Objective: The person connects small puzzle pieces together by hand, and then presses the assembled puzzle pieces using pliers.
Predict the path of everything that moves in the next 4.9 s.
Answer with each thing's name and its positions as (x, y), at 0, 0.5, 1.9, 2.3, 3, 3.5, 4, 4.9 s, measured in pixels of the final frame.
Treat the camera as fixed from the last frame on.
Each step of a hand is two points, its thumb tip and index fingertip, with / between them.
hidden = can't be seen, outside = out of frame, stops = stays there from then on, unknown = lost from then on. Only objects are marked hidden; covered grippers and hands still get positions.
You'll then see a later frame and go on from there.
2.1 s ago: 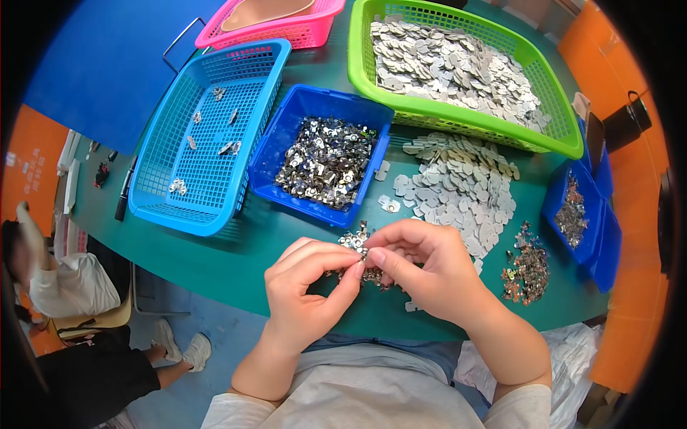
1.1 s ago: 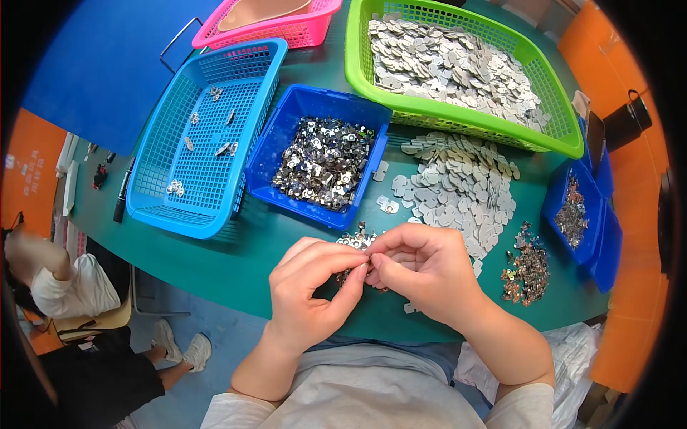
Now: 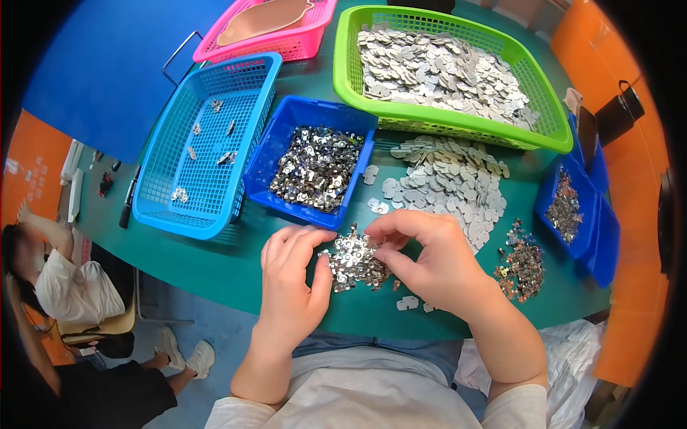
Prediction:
left hand: (323, 259)/(330, 236) (319, 275)/(321, 246) (332, 263)/(335, 251) (334, 265)/(339, 249) (342, 267)/(341, 262) (347, 269)/(345, 261) (352, 269)/(349, 261) unknown
right hand: (380, 248)/(372, 234) (385, 256)/(378, 228) (373, 262)/(370, 250) (367, 267)/(370, 262) (368, 256)/(371, 250) (365, 258)/(367, 255) stops

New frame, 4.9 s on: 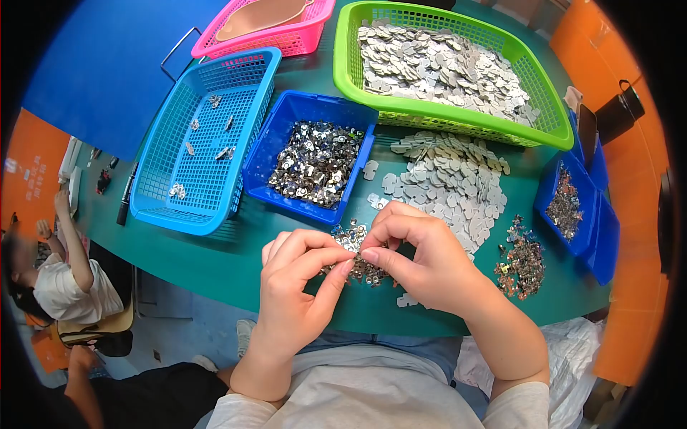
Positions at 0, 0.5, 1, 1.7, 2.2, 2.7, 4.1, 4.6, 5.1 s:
right hand: (364, 257)/(366, 253) (364, 259)/(365, 256) (379, 243)/(380, 238) (364, 253)/(367, 242) (361, 253)/(361, 245) (360, 254)/(363, 249) (358, 268)/(362, 258) (364, 257)/(361, 247) (352, 247)/(346, 244)

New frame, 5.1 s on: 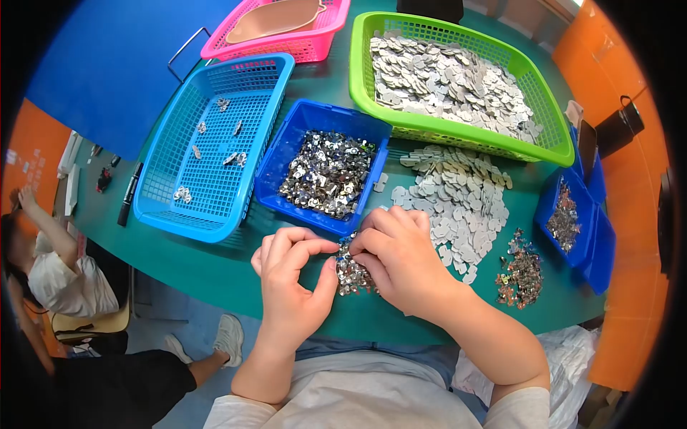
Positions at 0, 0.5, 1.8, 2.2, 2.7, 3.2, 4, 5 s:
left hand: (334, 264)/(334, 252) (347, 269)/(344, 259) (353, 285)/(351, 275) (361, 298)/(357, 290) (364, 304)/(359, 300) (366, 311)/(362, 302) (362, 320)/(360, 307) (361, 321)/(356, 312)
right hand: (361, 257)/(356, 254) (367, 264)/(364, 259) (376, 268)/(369, 253) (379, 267)/(373, 252) (374, 279)/(369, 269) (376, 281)/(373, 278) (376, 303)/(368, 295) (397, 276)/(392, 268)

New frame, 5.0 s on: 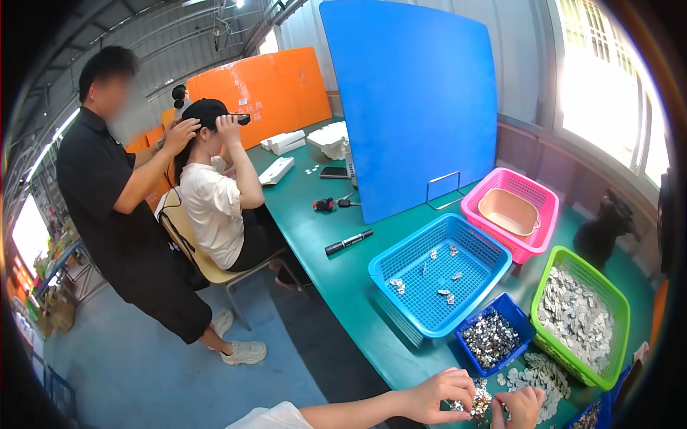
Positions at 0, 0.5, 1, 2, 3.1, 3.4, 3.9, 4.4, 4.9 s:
left hand: (466, 417)/(468, 411) (465, 417)/(463, 412) (464, 418)/(464, 412) (461, 421)/(464, 413) (459, 424)/(464, 413) (455, 424)/(463, 413) (460, 420)/(467, 409) (458, 427)/(469, 419) outside
right hand: (498, 403)/(498, 398) (496, 405)/(496, 399) (497, 403)/(497, 399) (488, 409)/(489, 402) (485, 409)/(490, 404) (481, 413)/(485, 409) (535, 400)/(556, 380) (536, 408)/(552, 394) outside

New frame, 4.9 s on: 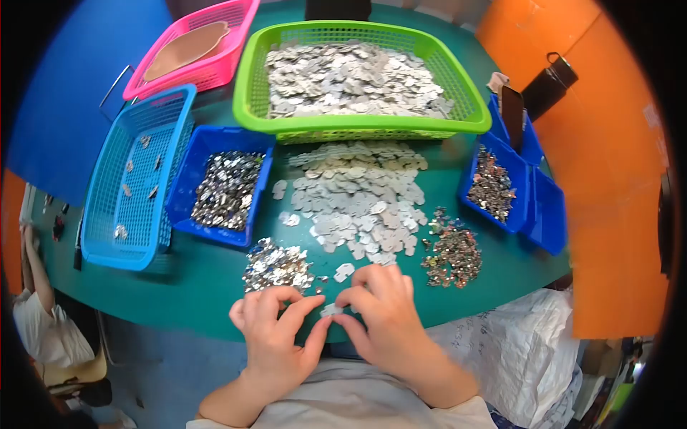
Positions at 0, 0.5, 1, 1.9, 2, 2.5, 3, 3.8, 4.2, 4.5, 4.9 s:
flat gray puzzle piece: (331, 311) (340, 322) (348, 330) (351, 322) (352, 321) (356, 328) (358, 335) (411, 308) (397, 298) (396, 298) (391, 315)
small coppery metal clip: hidden hidden (424, 266) (354, 333) (354, 332) (370, 342) (364, 338) (414, 309) (400, 300) (400, 299) (395, 316)
left hand: (323, 325)/(321, 306) (328, 328)/(327, 324) (337, 337)/(337, 326) (338, 339)/(339, 331) (339, 340)/(341, 331) (343, 341)/(344, 327) (349, 347)/(350, 336) (376, 321)/(381, 307) (304, 294)/(302, 282) (312, 297)/(316, 288) (354, 325)/(359, 322)
right hand: (339, 320)/(340, 301) (432, 288)/(442, 279) (428, 274)/(432, 265) (355, 341)/(357, 330) (356, 339)/(357, 329) (365, 354)/(369, 339) (357, 347)/(366, 333) (413, 315)/(415, 311) (398, 306)/(405, 302) (397, 305)/(404, 302) (394, 321)/(396, 314)

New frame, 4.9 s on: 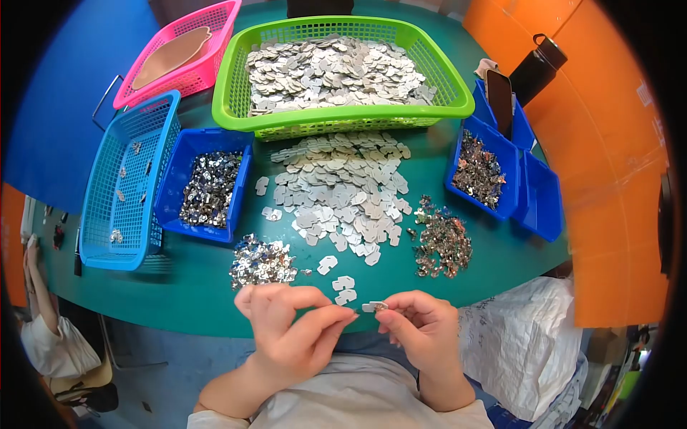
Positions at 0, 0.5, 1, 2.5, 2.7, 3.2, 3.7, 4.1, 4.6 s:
flat gray puzzle piece: (374, 307) (370, 310) (376, 300) (372, 297) (370, 296) (356, 298) (347, 303) (350, 307) (356, 319)
small coppery metal clip: (379, 308) (375, 311) (382, 302) (376, 299) (376, 298) (363, 299) (352, 304) (354, 308) (358, 323)
small shiny silver metal piece: hidden hidden hidden hidden (265, 281) (266, 286) (332, 308) (341, 307) (352, 320)
left hand: (337, 318)/(339, 314) (343, 320)/(351, 318) (305, 293)/(299, 294) (264, 293)/(262, 279) (256, 286)/(256, 276) (263, 291)/(263, 286) (323, 313)/(324, 316) (332, 317)/(329, 327) (343, 328)/(342, 315)
right hand: (378, 313)/(380, 305) (373, 318)/(375, 310) (378, 308)/(382, 303) (373, 303)/(378, 298) (372, 302)/(377, 298) (357, 305)/(360, 298) (350, 312)/(353, 303) (351, 316)/(354, 309) (358, 328)/(361, 319)

